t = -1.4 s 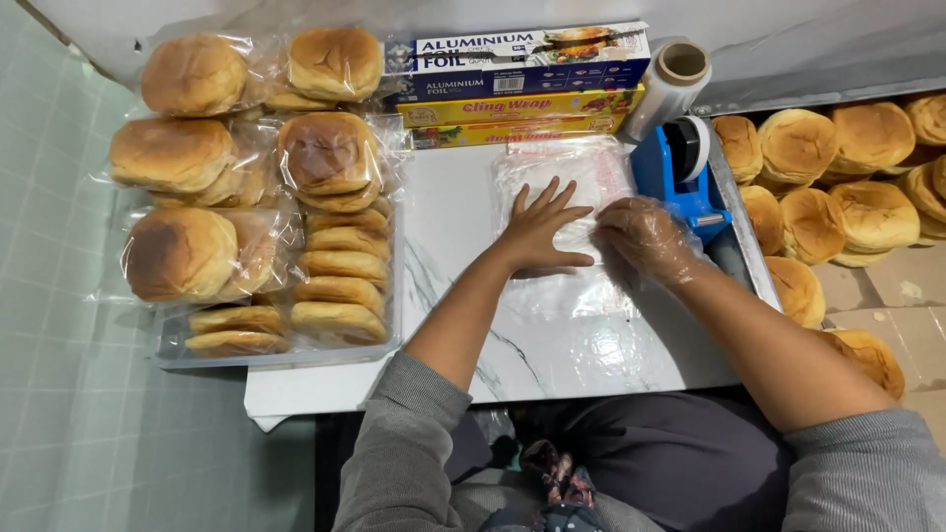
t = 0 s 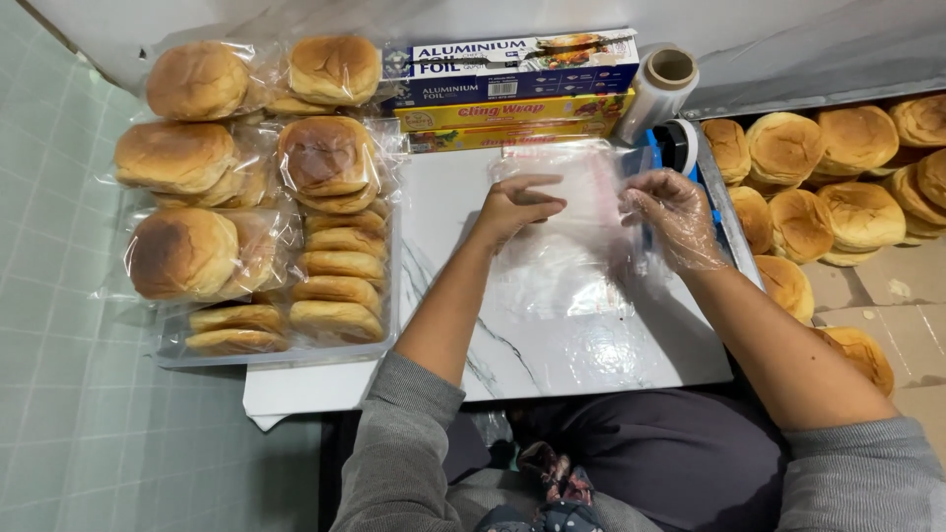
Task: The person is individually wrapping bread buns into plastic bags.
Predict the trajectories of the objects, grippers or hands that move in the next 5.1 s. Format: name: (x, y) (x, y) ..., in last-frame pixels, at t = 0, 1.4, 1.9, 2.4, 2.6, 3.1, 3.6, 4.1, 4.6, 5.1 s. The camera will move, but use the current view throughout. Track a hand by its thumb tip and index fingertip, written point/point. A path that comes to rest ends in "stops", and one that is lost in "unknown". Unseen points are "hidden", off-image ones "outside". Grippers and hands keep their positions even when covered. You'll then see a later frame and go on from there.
clear plastic bag: (579, 222) (580, 230) (588, 231) (590, 227) (590, 230) (589, 227) (590, 226) (596, 212) (609, 232) (613, 202)
left hand: (563, 209)/(555, 175) (571, 203)/(567, 194) (569, 197)/(569, 197) (572, 206)/(566, 200) (575, 205)/(564, 214) (575, 205)/(572, 192) (565, 199)/(545, 191) (569, 207)/(575, 183) (552, 195)/(583, 198) (547, 180)/(583, 172)
right hand: (629, 193)/(631, 183) (630, 197)/(614, 182) (619, 209)/(624, 201) (624, 207)/(637, 188) (628, 200)/(632, 193) (639, 187)/(619, 170) (635, 192)/(631, 195) (643, 217)/(610, 157) (672, 180)/(604, 166) (676, 177)/(622, 145)

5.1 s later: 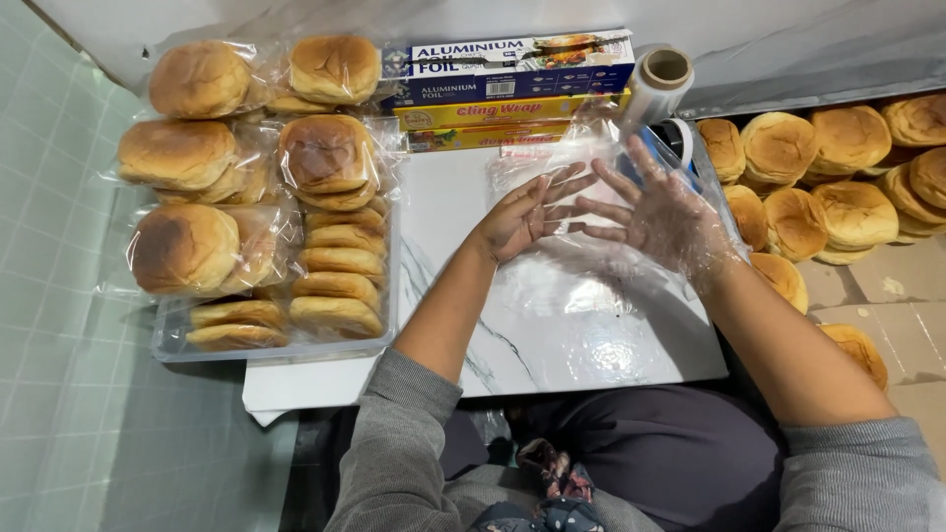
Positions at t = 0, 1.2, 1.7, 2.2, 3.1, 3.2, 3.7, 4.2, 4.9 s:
clear plastic bag: (609, 199) (601, 227) (597, 213) (597, 205) (619, 235) (618, 235) (606, 229) (579, 207) (606, 235)
left hand: (544, 178)/(580, 170) (564, 192)/(601, 195) (544, 170)/(589, 168) (516, 174)/(570, 145) (613, 272)/(623, 203) (614, 272)/(625, 197) (557, 182)/(602, 189) (510, 157)/(556, 142) (566, 185)/(581, 182)
right hand: (671, 174)/(619, 143) (591, 227)/(559, 202) (588, 229)/(561, 195) (613, 212)/(598, 159) (583, 248)/(565, 209) (583, 249)/(563, 205) (585, 254)/(556, 225) (585, 254)/(570, 250) (605, 228)/(580, 170)

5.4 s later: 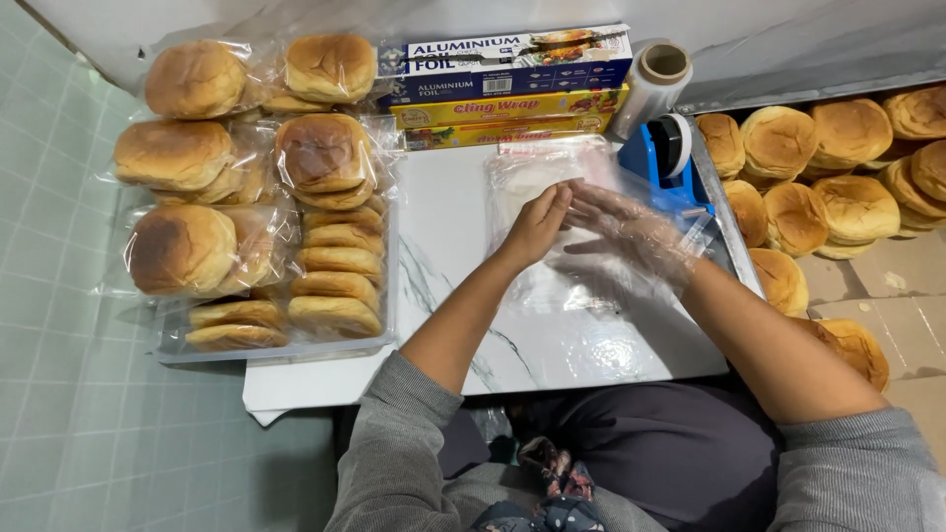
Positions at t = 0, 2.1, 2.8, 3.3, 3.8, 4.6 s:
clear plastic bag: (613, 236) (568, 201) stops
stack of golden buns: (850, 352) hidden hidden (836, 204) (815, 196) (815, 196)
left hand: (570, 191)/(582, 184) (500, 159)/(523, 152) stops

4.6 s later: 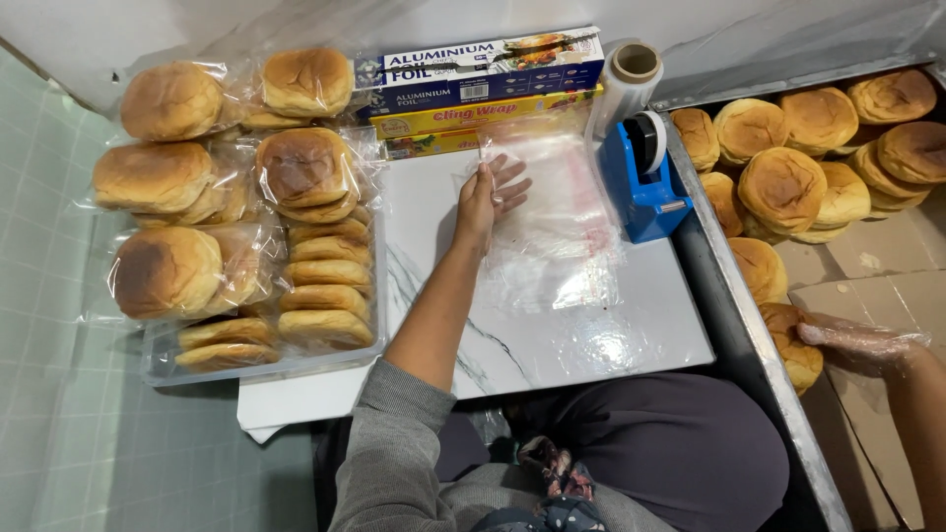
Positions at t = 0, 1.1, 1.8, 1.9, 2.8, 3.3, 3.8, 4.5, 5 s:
clear plastic bag: (547, 199) (547, 199) (546, 198) (546, 198) (544, 199) (544, 198) (544, 185) (561, 190) (569, 197)
golden bun with creased top: (791, 344) (797, 354) (804, 361) (813, 357) (834, 256) (833, 257) (703, 99) (581, 186) (552, 193)
pale golden bun: hidden hidden hidden (814, 400) (792, 300) (796, 272) stops
left hand: (483, 163)/(504, 156) (483, 163)/(505, 156) (480, 161)/(502, 154) (478, 161)/(501, 154) (479, 163)/(501, 155) (476, 163)/(498, 155) (469, 156)/(492, 148) (499, 163)/(518, 159) (558, 211)/(544, 176)
right hand: (801, 330)/(758, 324) (801, 354)/(750, 334) (809, 360)/(765, 341) (816, 353)/(769, 335) (860, 239)/(852, 241) (821, 252)/(878, 239) (711, 111)/(741, 80) (587, 182)/(598, 152) (561, 195)/(567, 161)

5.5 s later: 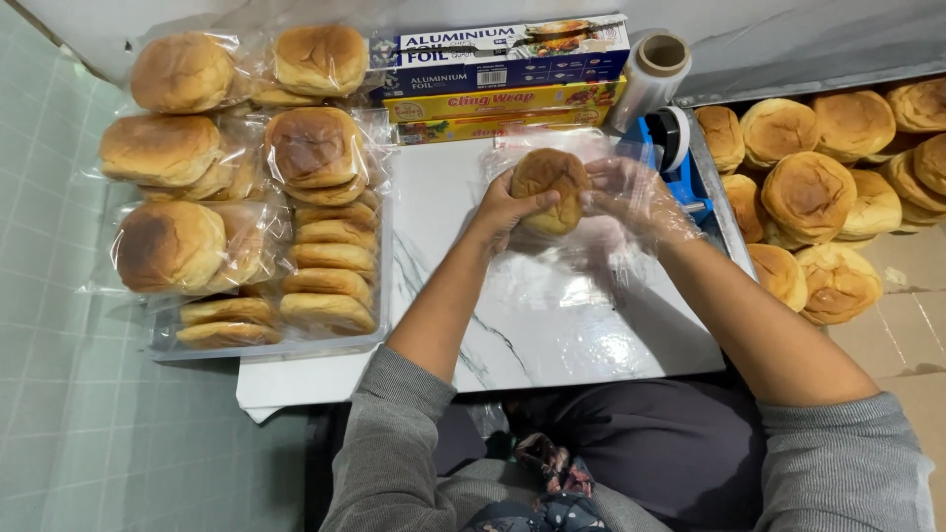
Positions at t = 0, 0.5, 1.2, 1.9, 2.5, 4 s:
clear plastic bag: (573, 192) (548, 164) (567, 167) (573, 181) (563, 159) (558, 183)
golden bun with creased top: (548, 191) (518, 161) (560, 176) (572, 190) (558, 157) (559, 185)
left hand: (560, 197)/(542, 171) (509, 149)/(506, 154) (518, 157)/(521, 143) (527, 152)/(534, 149) (513, 148)/(517, 151) (526, 162)/(526, 170)
right hand: (579, 193)/(588, 164) (603, 171)/(614, 161) (619, 149)/(609, 144) (616, 159)/(616, 152) (615, 156)/(615, 152) (572, 214)/(569, 177)

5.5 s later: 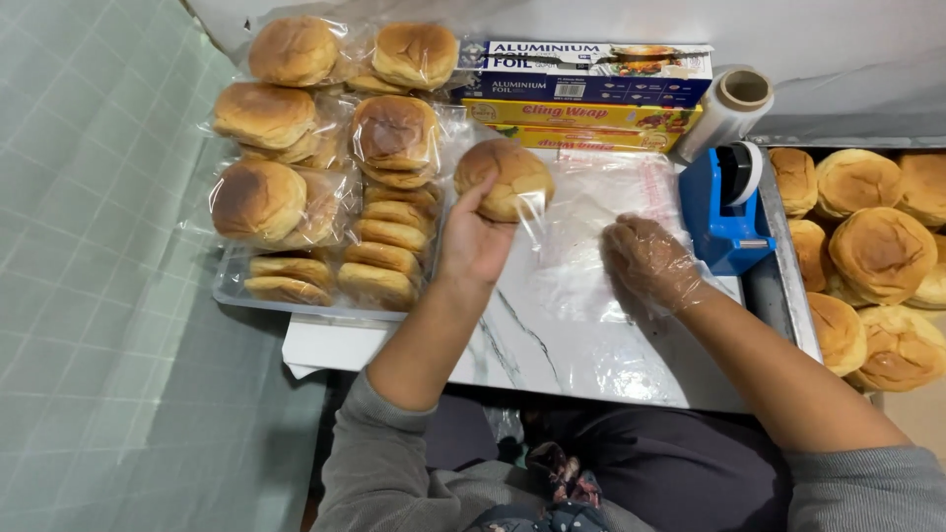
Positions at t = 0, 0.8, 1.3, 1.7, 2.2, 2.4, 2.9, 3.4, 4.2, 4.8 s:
clear plastic bag: (503, 183) (193, 167) (226, 93) (251, 103) stops
golden bun with creased top: (503, 180) (197, 165) (232, 92) (253, 103) stops
clear plastic bag: (603, 236) (603, 236) (603, 236) (603, 236) (603, 236) (603, 236) (603, 236) (613, 233) (621, 170) (620, 217)
left hand: (488, 169)/(498, 163) (187, 172)/(84, 184) (230, 92)/(116, 91) (260, 99)/(178, 59) (231, 80)/(145, 58) (210, 81)/(96, 69) (606, 205)/(605, 166) (587, 202)/(600, 199) (585, 191)/(578, 156) (604, 199)/(600, 192)
right hand: (611, 247)/(612, 235) (612, 248)/(610, 228) (612, 247)/(609, 226) (611, 246)/(609, 228) (612, 246)/(611, 227) (617, 246)/(612, 225) (628, 249)/(625, 230) (628, 240)/(628, 235) (648, 206)/(653, 183) (661, 205)/(666, 195)

